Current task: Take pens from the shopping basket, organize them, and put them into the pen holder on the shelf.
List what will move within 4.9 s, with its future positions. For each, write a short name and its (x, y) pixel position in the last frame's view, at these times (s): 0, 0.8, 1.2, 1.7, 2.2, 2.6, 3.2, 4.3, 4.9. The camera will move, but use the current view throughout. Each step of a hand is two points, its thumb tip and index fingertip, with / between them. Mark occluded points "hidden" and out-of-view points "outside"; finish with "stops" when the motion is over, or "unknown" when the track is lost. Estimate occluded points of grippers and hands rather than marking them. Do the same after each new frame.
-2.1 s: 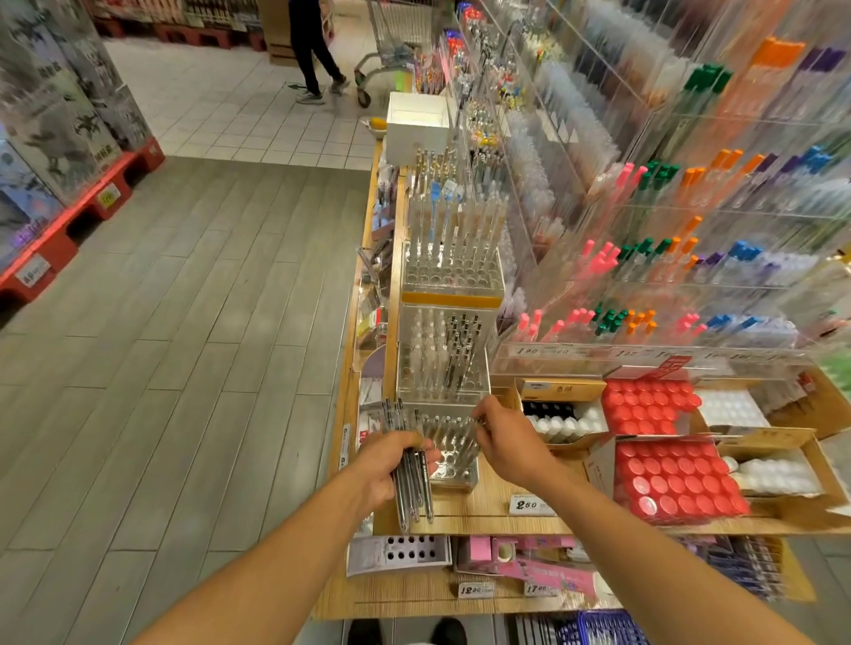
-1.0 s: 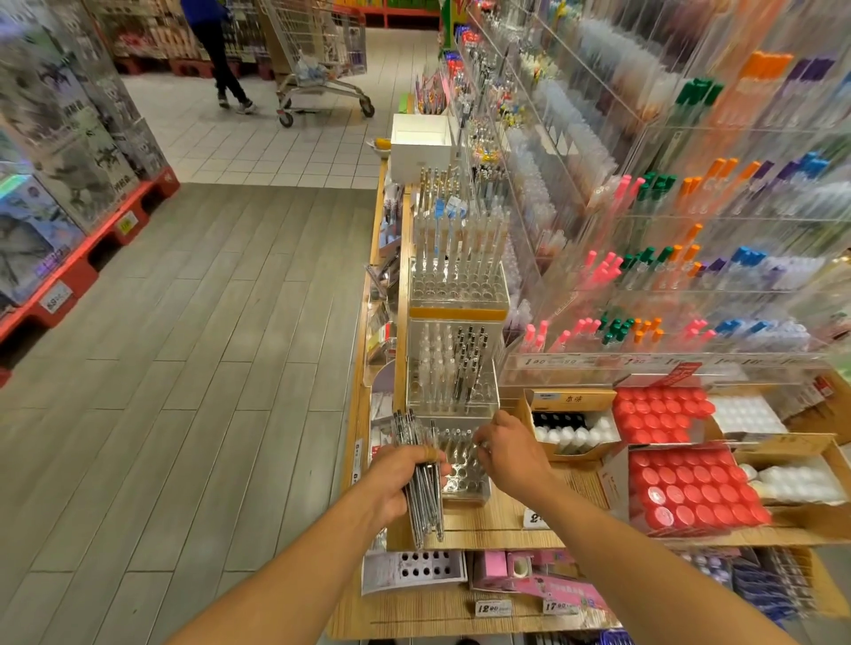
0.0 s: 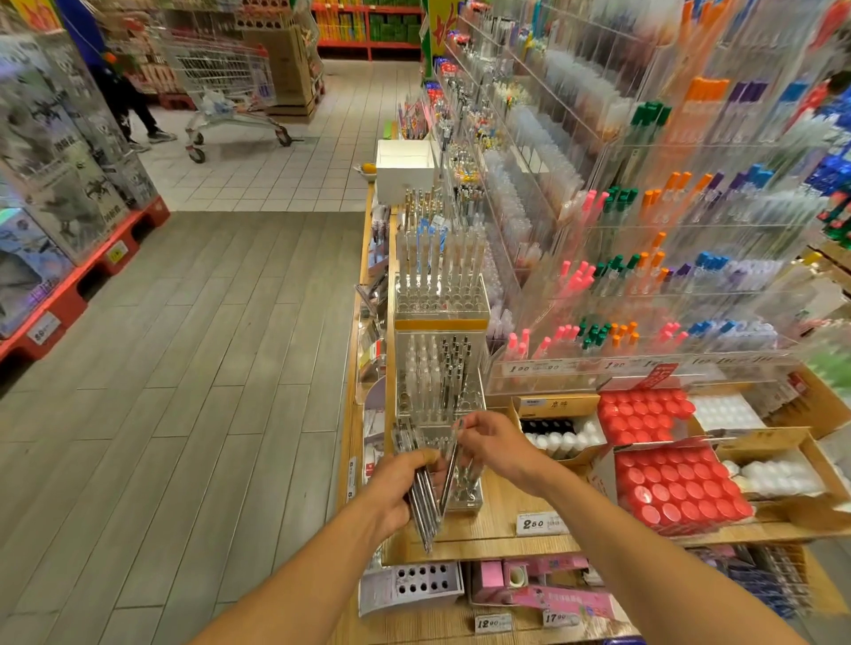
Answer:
bunch of silver pens: (420, 491) (401, 491) (401, 493) (404, 500) (425, 504) (429, 504) (406, 510) (426, 506) (406, 516)
silver pen: (449, 468) (467, 466) (468, 463) (465, 475) hidden hidden hidden hidden hidden
silver pen: hidden hidden hidden hidden hidden (450, 468) (487, 466) hidden hidden
silver pen: hidden hidden hidden hidden hidden hidden hidden (445, 474) (477, 461)
left hand: (441, 458)/(447, 463) (420, 466)/(428, 468) (419, 469)/(427, 473) (422, 475)/(431, 480) (452, 485)/(455, 487) (455, 474)/(464, 483) (422, 480)/(429, 483) (460, 483)/(450, 486) (427, 483)/(430, 488)
right hand: (456, 435)/(455, 437) (469, 453)/(472, 446) (468, 450)/(472, 441) (466, 463)/(462, 453) (441, 458)/(437, 453) (456, 445)/(446, 434) (506, 433)/(505, 431) (450, 454)/(451, 457) (484, 433)/(485, 435)

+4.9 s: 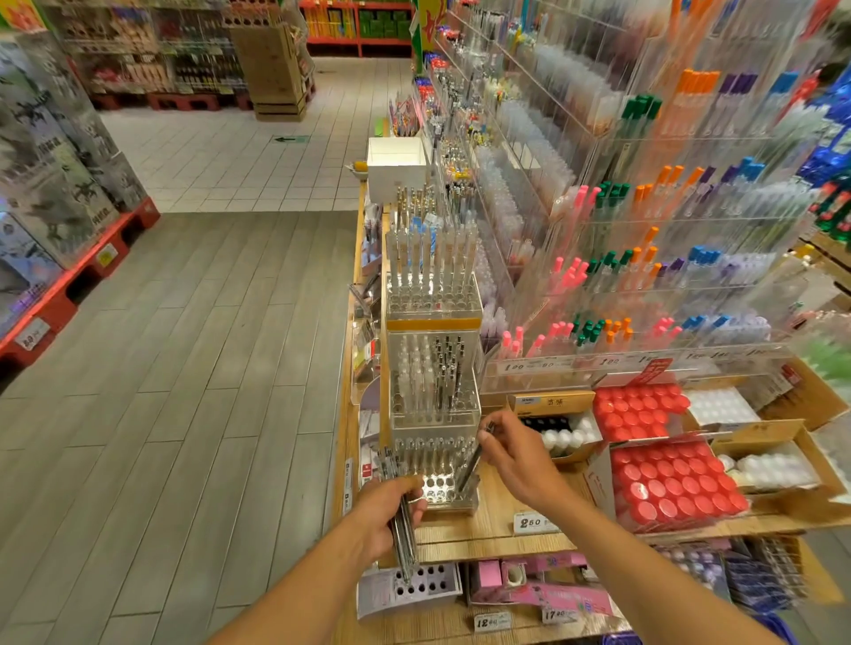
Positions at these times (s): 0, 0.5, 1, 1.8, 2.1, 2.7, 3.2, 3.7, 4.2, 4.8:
silver pen: (472, 461) (464, 476) (463, 479) hidden hidden hidden hidden hidden hidden hidden
silver pen: hidden hidden hidden hidden hidden hidden hidden (432, 483) (454, 466) (453, 470)
left hand: (422, 485)/(425, 490) (421, 490)/(423, 495) (429, 487)/(433, 488) (417, 482)/(420, 486) (405, 483)/(412, 485) (405, 479)/(406, 477) (425, 472)/(425, 476) (428, 469)/(437, 480) (404, 484)/(413, 483) (409, 481)/(413, 484)
right hand: (479, 433)/(480, 435) (465, 470)/(464, 462) (461, 477)/(454, 469) (472, 411)/(474, 412) (457, 434)/(461, 438) (461, 447)/(457, 449) (444, 450)/(437, 445) (440, 436)/(439, 439) (449, 444)/(460, 451) (453, 456)/(461, 453)

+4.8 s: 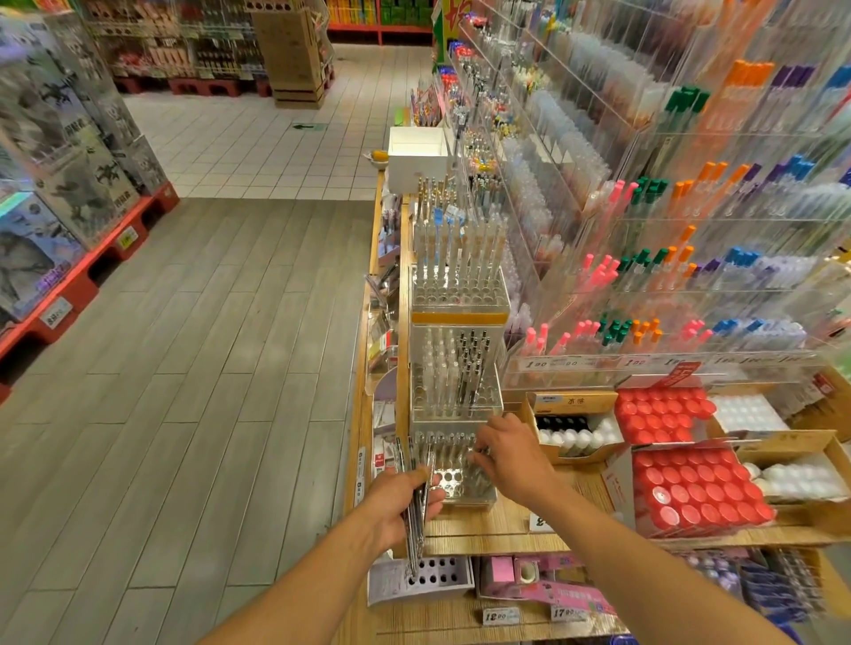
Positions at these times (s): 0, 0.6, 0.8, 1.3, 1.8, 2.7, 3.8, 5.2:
bunch of silver pens: (416, 511) (426, 510) (431, 506) (416, 520) (411, 522) (429, 514) (416, 513) (428, 480)
silver pen: hidden hidden (450, 468) (468, 461) (476, 466) hidden hidden hidden
left hand: (428, 475)/(432, 478) (449, 473)/(443, 471) (455, 464)/(459, 463) (440, 478)/(442, 482) (427, 487)/(432, 483) (455, 482)/(448, 473) (433, 478)/(432, 474) (428, 473)/(435, 467)
right hand: (473, 451)/(482, 449) (463, 455)/(461, 447) (457, 456)/(445, 445) (489, 422)/(491, 418) (474, 449)/(482, 447) (462, 449)/(459, 439) (454, 445)/(457, 445) (462, 453)/(462, 442)

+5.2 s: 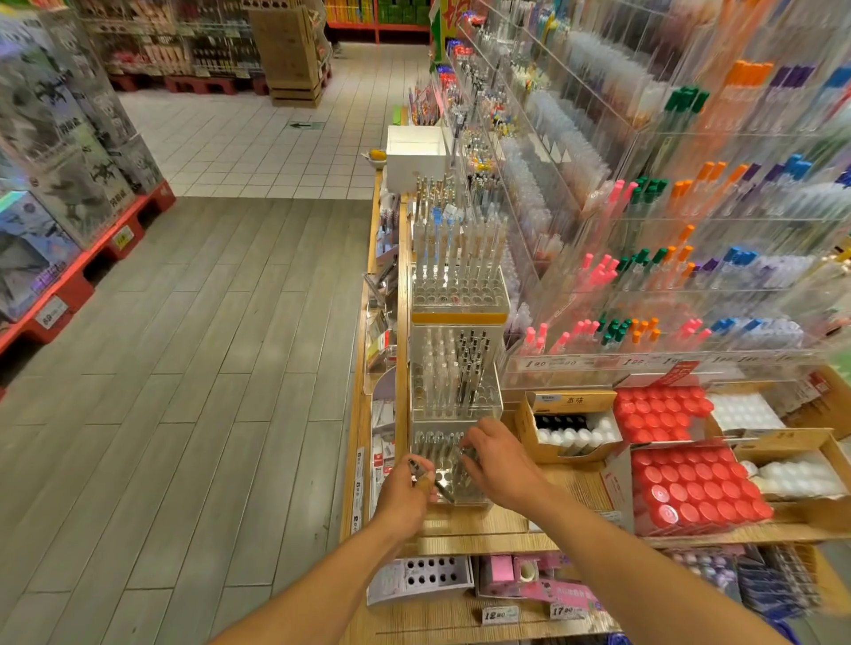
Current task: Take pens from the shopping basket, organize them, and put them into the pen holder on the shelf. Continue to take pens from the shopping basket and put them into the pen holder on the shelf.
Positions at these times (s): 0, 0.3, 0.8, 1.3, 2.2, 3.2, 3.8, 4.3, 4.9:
left hand: (428, 473)/(435, 467) (447, 471)/(456, 465) (449, 487)/(462, 475) (460, 486)/(462, 471) (579, 594)/(592, 606) outside outside outside outside
right hand: (462, 452)/(463, 442) (456, 461)/(459, 452) (494, 477)/(494, 471) (498, 474)/(492, 464) outside outside outside outside outside

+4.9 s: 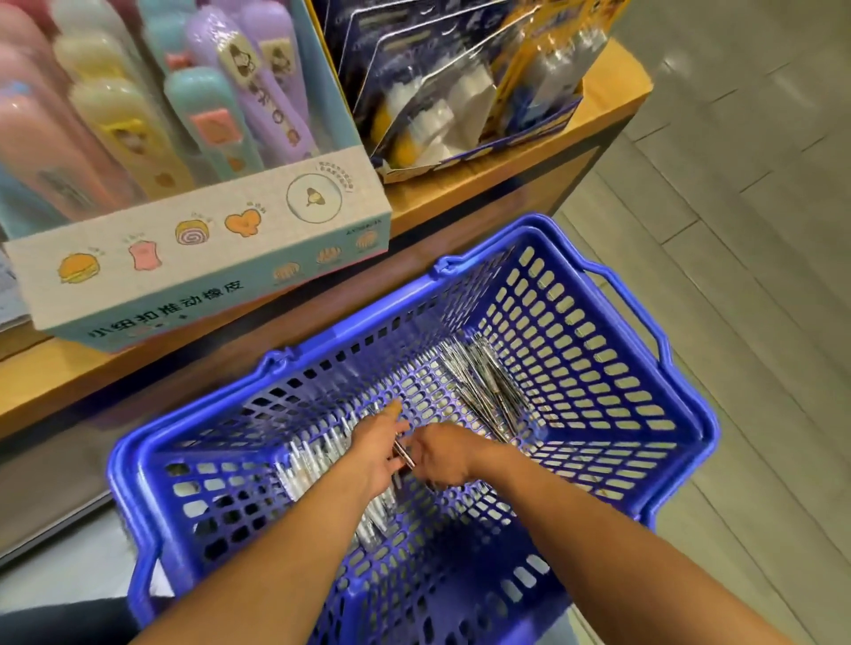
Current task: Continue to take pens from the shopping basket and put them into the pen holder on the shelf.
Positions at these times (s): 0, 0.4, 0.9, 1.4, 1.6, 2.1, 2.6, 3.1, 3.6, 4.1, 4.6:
handful of silver pens: (410, 460) (399, 481) (405, 471) (410, 469) (394, 476) (396, 472) (396, 474) (398, 466) (391, 472) stops
silver pen: hidden hidden hidden hidden (454, 385) (423, 411) hidden hidden hidden hidden hidden
silver pen: hidden hidden hidden hidden hidden hidden (466, 371) (430, 432) hidden hidden hidden
silver pen: hidden hidden hidden hidden hidden hidden hidden hidden (456, 371) (453, 409) hidden
left hand: (397, 404)/(403, 411) (391, 429)/(389, 426) (395, 433)/(400, 433) (398, 425)/(400, 428) (385, 430)/(390, 429) (401, 414)/(388, 425) (394, 427)/(398, 428) (400, 404)/(403, 420) (382, 425)/(379, 428) (389, 415)/(393, 421) (396, 415)/(373, 425)
right hand: (421, 467)/(425, 466) (474, 424)/(469, 399) (466, 425)/(472, 407) (394, 453)/(402, 447) (451, 403)/(451, 400) (434, 435)/(435, 432) (478, 402)/(477, 378) (429, 435)/(429, 432) (451, 391)/(454, 386) (456, 417)/(457, 415) (408, 432)/(417, 440)

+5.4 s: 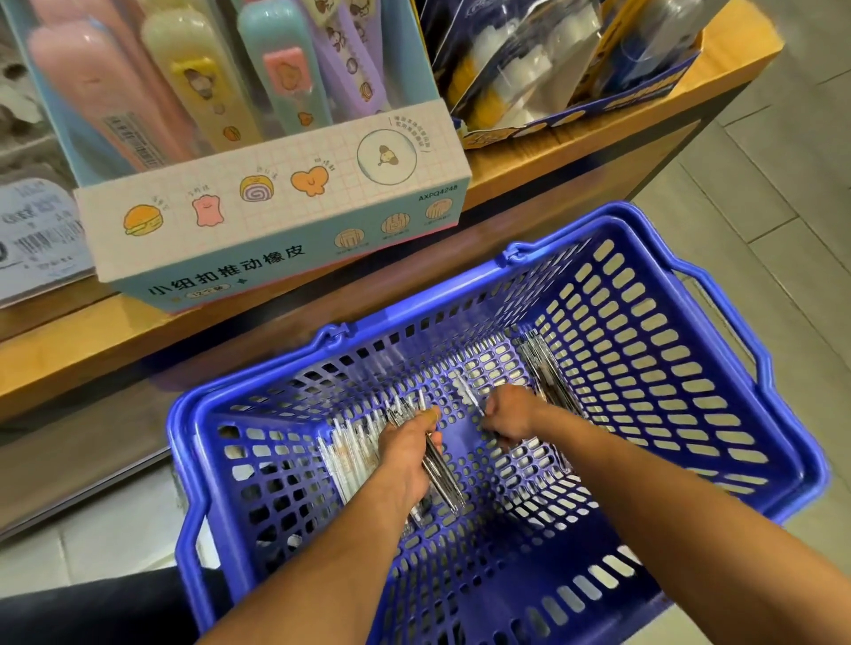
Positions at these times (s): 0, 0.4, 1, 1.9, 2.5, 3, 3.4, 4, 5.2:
handful of silver pens: (432, 463) (438, 442) (435, 458) (440, 451) (436, 459) (439, 459) (444, 457) (433, 462) (429, 454)
silver pen: (477, 406) (446, 437) hidden hidden hidden hidden hidden hidden hidden
silver pen: hidden hidden hidden hidden (546, 378) (516, 390) (447, 449) hidden hidden
silver pen: hidden hidden hidden hidden hidden hidden (519, 392) (501, 393) hidden
left hand: (440, 412)/(426, 417) (445, 387)/(418, 398) (435, 415)/(440, 416) (450, 392)/(425, 410) (439, 418)/(445, 420) (444, 413)/(447, 417) (461, 402)/(428, 412) (443, 425)/(432, 428) (436, 413)/(439, 418)
right hand: (486, 421)/(495, 433) (442, 446)/(450, 432) (547, 414)/(551, 391) (438, 429)/(444, 425) (563, 400)/(560, 388) (519, 410)/(527, 403) (441, 463)/(446, 437) (511, 418)/(519, 395) (558, 403)/(556, 368)

